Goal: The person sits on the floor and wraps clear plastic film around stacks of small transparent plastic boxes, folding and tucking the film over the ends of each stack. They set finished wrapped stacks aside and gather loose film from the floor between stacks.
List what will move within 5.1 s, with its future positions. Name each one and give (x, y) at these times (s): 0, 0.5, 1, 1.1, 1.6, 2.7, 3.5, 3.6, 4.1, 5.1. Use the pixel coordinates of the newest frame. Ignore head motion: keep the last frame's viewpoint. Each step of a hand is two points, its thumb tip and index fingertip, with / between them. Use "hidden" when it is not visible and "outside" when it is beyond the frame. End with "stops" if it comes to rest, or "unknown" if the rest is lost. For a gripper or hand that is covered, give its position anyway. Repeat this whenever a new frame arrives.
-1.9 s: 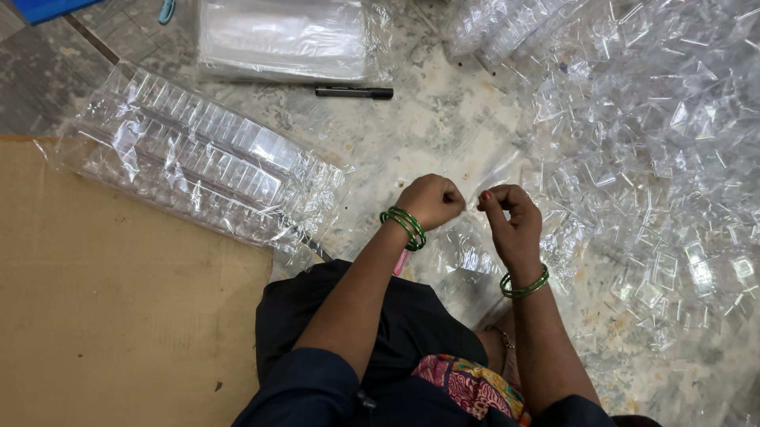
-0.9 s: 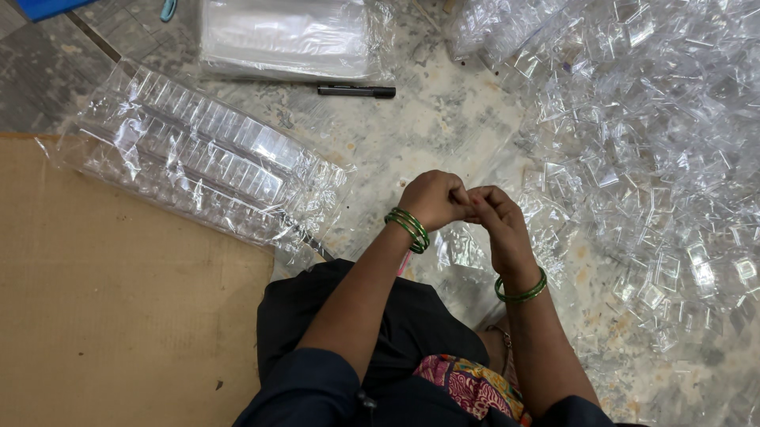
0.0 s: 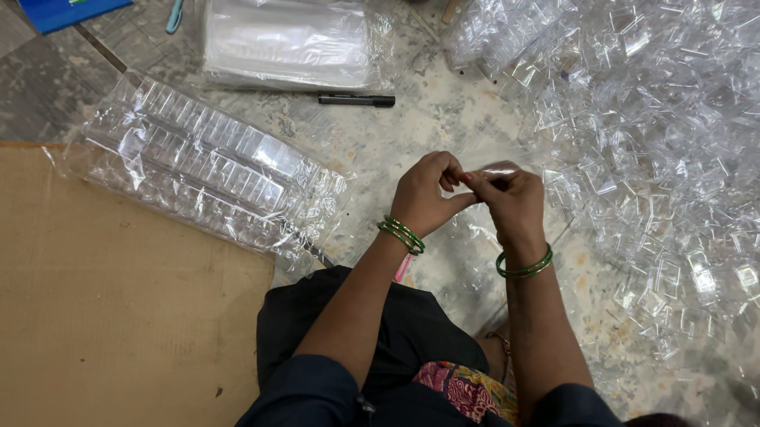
clear plastic bag: (481, 225) (496, 231) (490, 220) (495, 220) (496, 226) (492, 231) (481, 239) (479, 240) (485, 240) (498, 254)
left hand: (479, 198)/(455, 180) (469, 211)/(457, 208) (429, 191)/(426, 191) (412, 189)/(413, 191) (425, 199)/(416, 197) (434, 186)/(427, 190) (445, 210)/(443, 214) (441, 207)/(440, 206) (444, 196)/(440, 195) (461, 181)/(466, 196)
right hand: (469, 177)/(473, 176) (467, 196)/(470, 195) (446, 193)/(445, 185) (435, 201)/(434, 193) (445, 201)/(435, 201) (463, 184)/(446, 181) (487, 179)/(495, 163) (494, 178)/(496, 169) (512, 178)/(517, 185) (456, 166)/(462, 184)

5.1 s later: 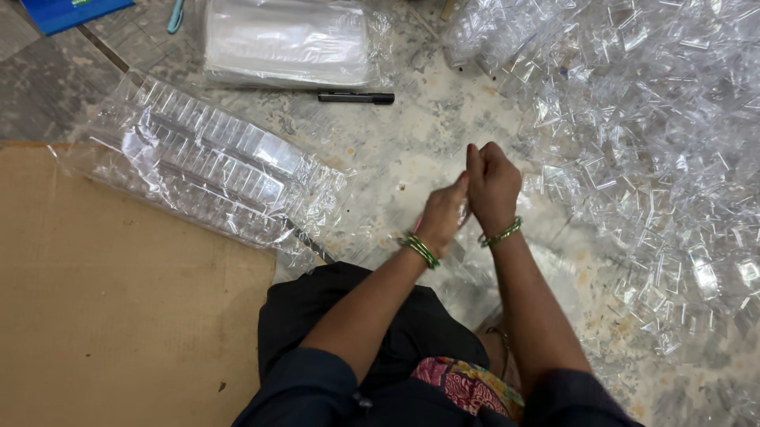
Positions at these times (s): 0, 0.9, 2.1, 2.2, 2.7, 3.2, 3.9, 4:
clear plastic bag: (499, 249) (474, 237) (474, 228) (469, 229) (474, 222) (448, 214) (491, 211) (494, 205)
left hand: (461, 177)/(466, 193) (466, 211)/(462, 220) (431, 161)/(428, 168) (422, 157)/(420, 165) (420, 138)/(419, 144) (508, 201)/(508, 202) (540, 255)/(539, 258) (538, 261)/(539, 266)
right hand: (455, 161)/(462, 179) (485, 160)/(499, 179) (483, 193)/(489, 204) (466, 211)/(477, 221) (525, 211)/(537, 206) (446, 193)/(451, 189) (468, 144)/(482, 138) (482, 131)/(483, 128)

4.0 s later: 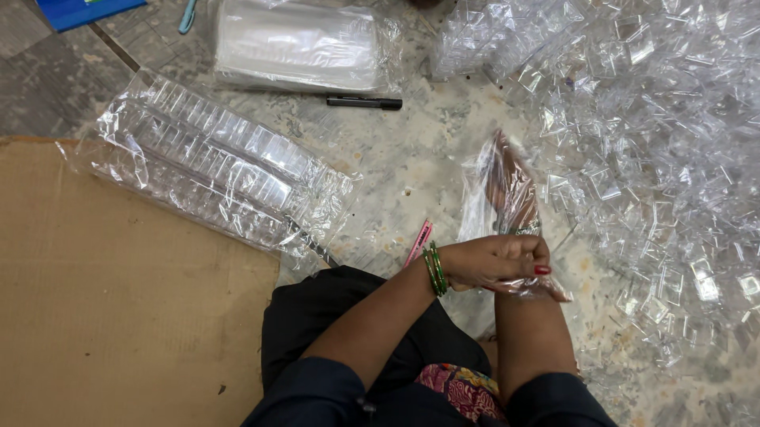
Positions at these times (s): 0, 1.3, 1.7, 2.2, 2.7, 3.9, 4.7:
clear plastic bag: (499, 213) (456, 198) (428, 198) (409, 186) (413, 207) (422, 209) (411, 211)
stack of clear plastic boxes: hidden hidden hidden (490, 42) (499, 41) (529, 28) (524, 34)
left hand: (543, 272)/(543, 277) (421, 146)/(425, 159) (372, 134)/(383, 139) (405, 143)/(389, 146) (433, 184)/(408, 179) (429, 177)/(410, 177) (437, 201)/(413, 195)
right hand: (488, 139)/(488, 136) (439, 156)/(435, 144) (404, 223)/(399, 186) (466, 107)/(493, 95) (435, 64)/(473, 68) (514, 32)/(555, 24) (473, 60)/(531, 48)

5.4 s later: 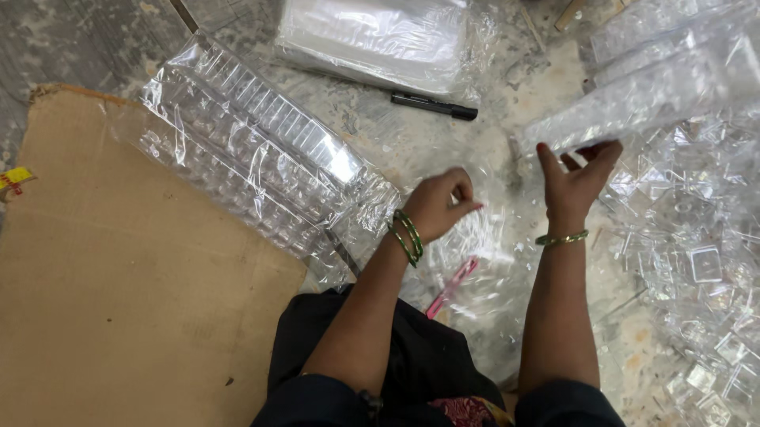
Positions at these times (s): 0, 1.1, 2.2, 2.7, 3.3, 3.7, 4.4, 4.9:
clear plastic bag: (469, 237) (485, 183) (484, 161) (483, 185) (458, 199) (439, 188) (419, 160) (421, 159)
stack of clear plastic boxes: (629, 104) (661, 172) (491, 246) (472, 193) (439, 182) (415, 166) (398, 151) (398, 151)
short stack of clear plastic boxes: hidden hidden hidden hidden hidden hidden (638, 83) (550, 102)
left hand: (475, 207)/(463, 198) (460, 193)/(472, 157) (479, 152)/(472, 139) (554, 274)/(562, 273) (584, 343)/(595, 348) (542, 282)/(558, 278) (491, 220)/(498, 217) (493, 218)/(498, 214)
right hand: (539, 148)/(604, 133) (553, 210)/(640, 196) (511, 328)/(545, 281) (497, 283)/(523, 263) (506, 295)/(509, 264) (485, 248)/(489, 204) (632, 90)/(706, 74) (530, 124)/(576, 104)

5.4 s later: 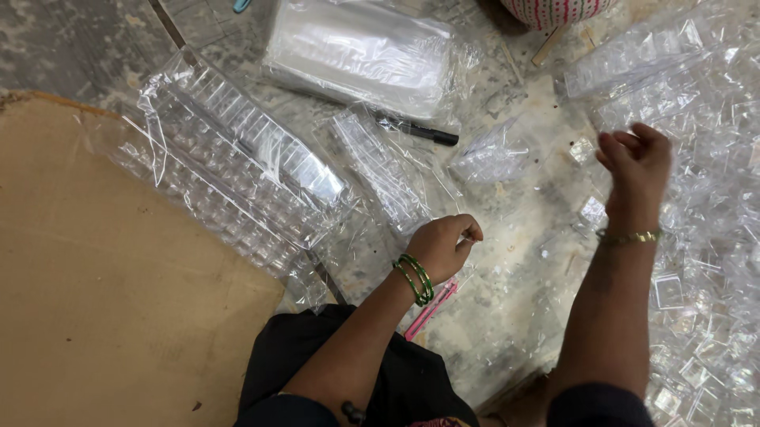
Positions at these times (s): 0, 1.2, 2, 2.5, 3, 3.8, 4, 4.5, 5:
clear plastic bag: (398, 178) (400, 176) (397, 177) (397, 173) (395, 174) (403, 189) (403, 185) (407, 179) (418, 196)
stack of clear plastic boxes: (382, 172) (382, 172) (382, 172) (382, 172) (378, 164) (373, 172) (383, 175) (382, 173) (399, 196)
stack of clear plastic boxes: (653, 89) (645, 118) (609, 133) (601, 131) (673, 297) (486, 304) (491, 310) (499, 277) (476, 238)
short stack of clear plastic boxes: (493, 154) (493, 154) (496, 156) (500, 159) (562, 296) hidden hidden hidden hidden
left hand: (470, 242)/(475, 237) (472, 237)/(477, 232) (475, 231)/(479, 226) (487, 255)/(475, 225) (486, 217)/(480, 216) (515, 236)/(519, 229) (523, 265)/(527, 264) (520, 276)/(522, 277) (529, 296)/(531, 289)
right hand: (598, 138)/(630, 123) (598, 139)/(640, 106) (515, 190)/(531, 149) (479, 183)/(497, 157) (536, 322)/(557, 291) (493, 371)/(508, 329) (496, 370)/(508, 328) (534, 341)/(517, 320) (535, 318)/(527, 302)

